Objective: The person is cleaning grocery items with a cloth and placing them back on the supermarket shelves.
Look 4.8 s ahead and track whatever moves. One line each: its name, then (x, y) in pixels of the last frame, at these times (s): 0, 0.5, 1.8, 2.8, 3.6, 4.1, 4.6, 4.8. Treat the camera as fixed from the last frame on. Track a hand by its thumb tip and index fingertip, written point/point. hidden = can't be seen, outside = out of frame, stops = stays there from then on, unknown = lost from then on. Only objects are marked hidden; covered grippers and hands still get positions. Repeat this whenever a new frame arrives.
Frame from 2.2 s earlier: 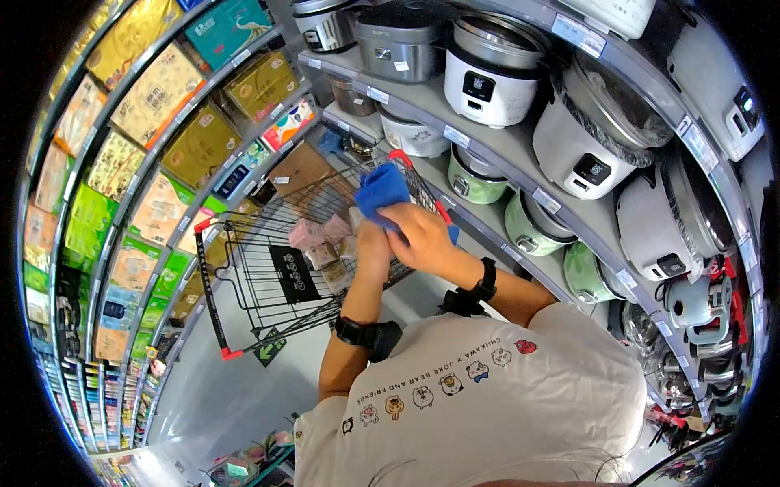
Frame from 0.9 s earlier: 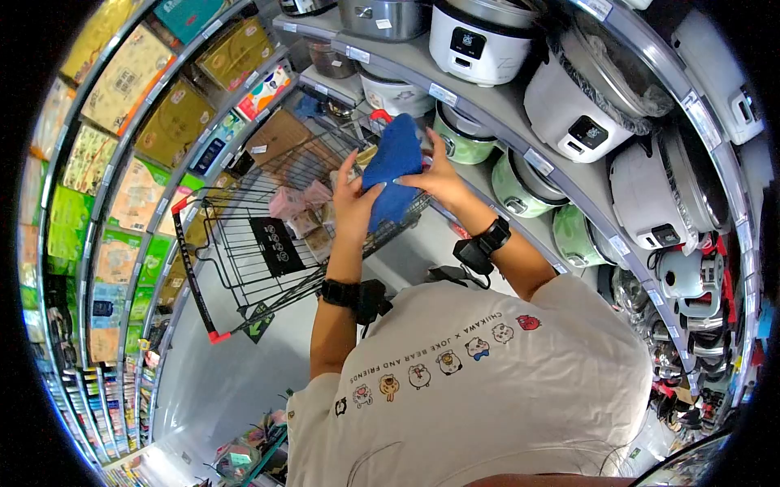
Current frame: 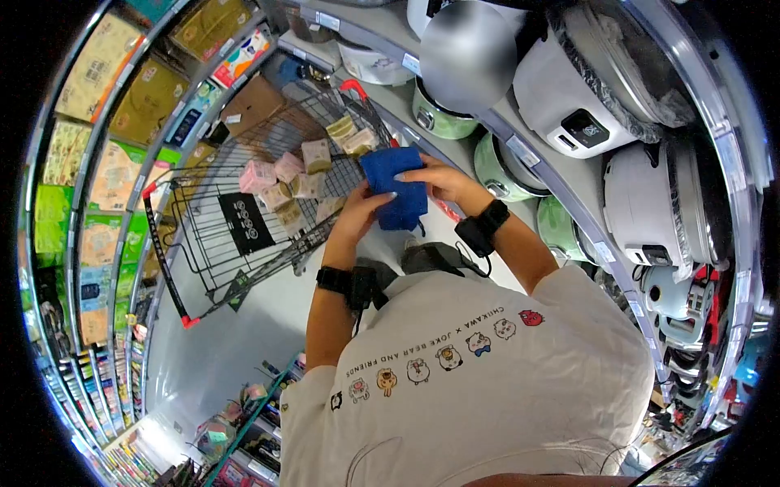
blue cleaning cloth: (396, 186) (343, 180) (257, 193) (436, 354) outside outside outside outside
pink sanitary pad pack: (257, 177) (257, 177) (247, 179) (370, 324) outside outside outside outside
left hand: (389, 193)/(388, 177) (329, 182)/(331, 170) (252, 189)/(244, 190) (421, 390)/(414, 387) outside outside outside outside
right hand: (400, 175)/(388, 162) (350, 169)/(342, 163) (248, 183)/(252, 169) (430, 351)/(402, 288) outside outside outside outside

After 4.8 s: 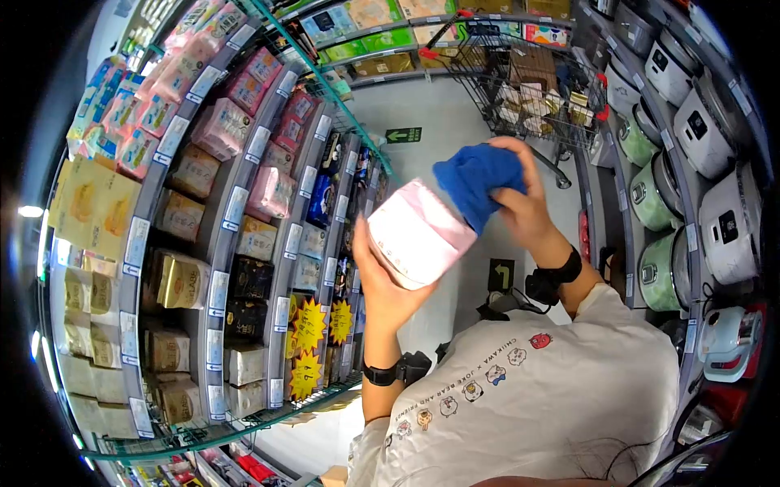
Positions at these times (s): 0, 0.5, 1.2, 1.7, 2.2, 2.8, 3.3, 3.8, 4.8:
blue cleaning cloth: (478, 180) (442, 214) (417, 213) (429, 231) (377, 240) (397, 260) (401, 285) (395, 271) (399, 262)
pink sanitary pad pack: (418, 234) (403, 258) (426, 282) (380, 283) (337, 244) (321, 247) (351, 241) (343, 239) (339, 252)
left hand: (438, 270)/(358, 219) (418, 284)/(359, 233) (427, 326)/(394, 248) (365, 305)/(340, 236) (308, 249)/(340, 226) (293, 258)/(314, 230) (316, 255)/(302, 226) (306, 267)/(334, 232) (299, 281)/(329, 245)
right hand: (491, 195)/(490, 145) (459, 232)/(444, 203) (432, 228)/(417, 183) (421, 248)/(406, 220) (404, 251)/(379, 227) (416, 260)/(391, 250) (414, 275)/(381, 228) (414, 266)/(373, 236) (401, 255)/(383, 214)

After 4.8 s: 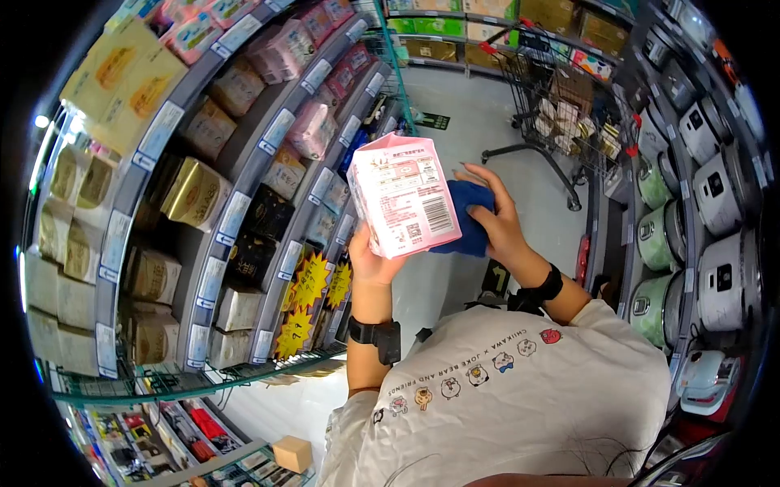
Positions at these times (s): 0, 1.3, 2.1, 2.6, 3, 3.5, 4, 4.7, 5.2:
blue cleaning cloth: (468, 219) (391, 343) (459, 293) (506, 247) (492, 238) (406, 165) (363, 136) (368, 123) (386, 140)
pink sanitary pad pack: (403, 196) (309, 319) (408, 236) (478, 187) (473, 172) (362, 130) (324, 121) (327, 117) (341, 135)
left hand: (353, 215)/(390, 188) (306, 341)/(285, 298) (401, 263)/(375, 211) (481, 213)/(440, 160) (474, 199)/(447, 154) (372, 144)/(337, 119) (330, 131)/(315, 122) (338, 124)/(312, 117) (356, 140)/(313, 137)
right hand: (472, 212)/(463, 168) (359, 344)/(350, 320) (425, 278)/(419, 269) (479, 230)/(474, 206) (473, 218)/(476, 200) (383, 155)/(389, 131) (342, 131)/(337, 106) (349, 123)/(336, 104) (366, 148)/(345, 131)

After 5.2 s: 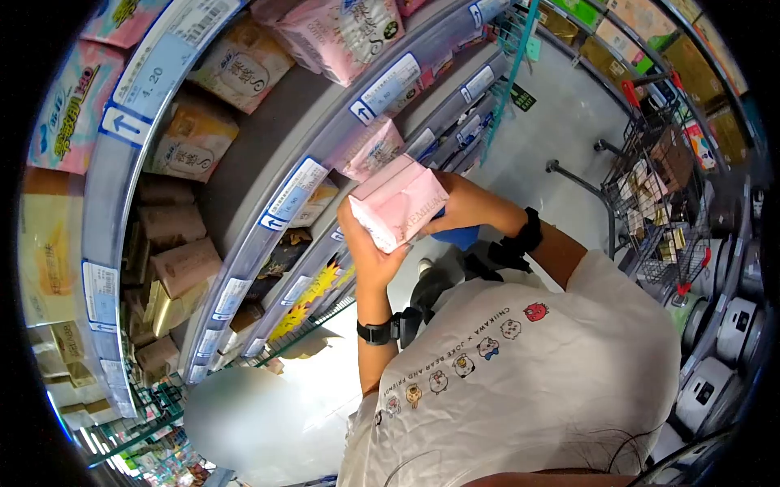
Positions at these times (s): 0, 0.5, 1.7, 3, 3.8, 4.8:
blue cleaning cloth: (457, 235) (491, 216) (509, 170) (440, 141) (429, 141) (430, 155)
pink sanitary pad pack: (397, 202) (450, 165) (462, 100) (405, 108) (396, 113) (395, 98)
left hand: (415, 239)/(354, 193) (453, 203)/(405, 150) (463, 139)/(429, 89) (438, 148)/(374, 122) (446, 158)/(386, 130) (432, 132)/(383, 106)
right hand: (426, 232)/(407, 186) (467, 199)/(459, 164) (486, 136)/(500, 85) (418, 113)/(418, 87) (410, 137)/(403, 98) (417, 113)/(418, 95)

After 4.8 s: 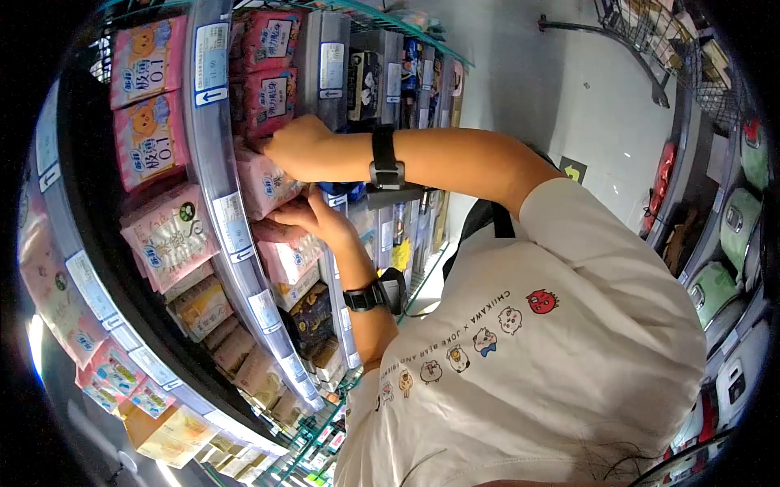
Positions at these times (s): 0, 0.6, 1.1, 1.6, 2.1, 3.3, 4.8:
blue cleaning cloth: (338, 189) (372, 171) (403, 157) (370, 173) (327, 195) (293, 211) (300, 192)
pink sanitary pad pack: (267, 181) (278, 179) (285, 167) (289, 161) (275, 177) (275, 177) hidden
left hand: (311, 185)/(265, 198) (323, 193)/(284, 202) (305, 202)/(272, 198) (313, 191)/(277, 191) (354, 194)/(304, 182) (317, 214)/(264, 195) (325, 201)/(274, 182)
right hand: (294, 172)/(283, 154) (317, 176)/(274, 158) (336, 178)/(289, 183) (350, 187)/(314, 171) (312, 166)/(303, 167) unknown

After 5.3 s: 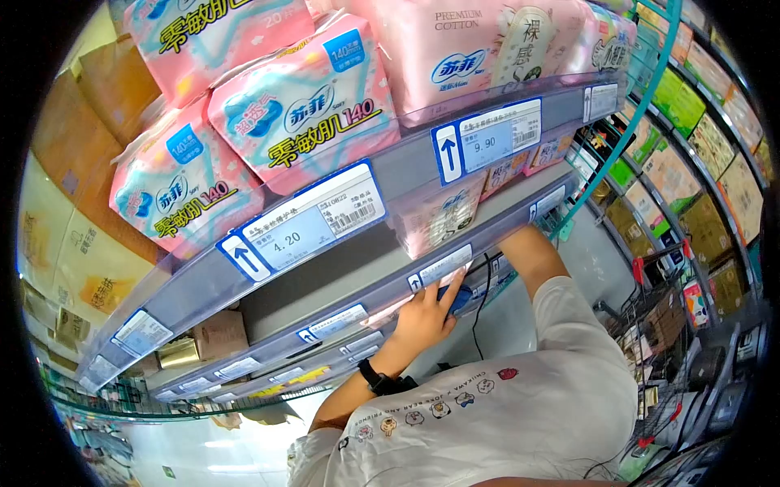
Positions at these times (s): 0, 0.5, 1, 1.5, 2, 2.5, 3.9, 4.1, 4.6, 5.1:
blue cleaning cloth: (453, 298) (455, 299) (463, 291) (464, 290) (466, 286) (464, 289) (464, 344) (410, 365) (385, 358) (454, 397)
pink sanitary pad pack: hidden hidden hidden hidden hidden hidden (453, 278) (450, 279) (439, 290) (453, 291)
left hand: (450, 316)/(461, 273) (449, 316)/(458, 275) (454, 309)/(470, 266) (454, 307)/(471, 266) (458, 310)/(471, 264) (461, 306)/(475, 263) (453, 352)/(478, 319) (407, 371)/(421, 337) (380, 362)/(384, 330) (455, 402)/(460, 371)

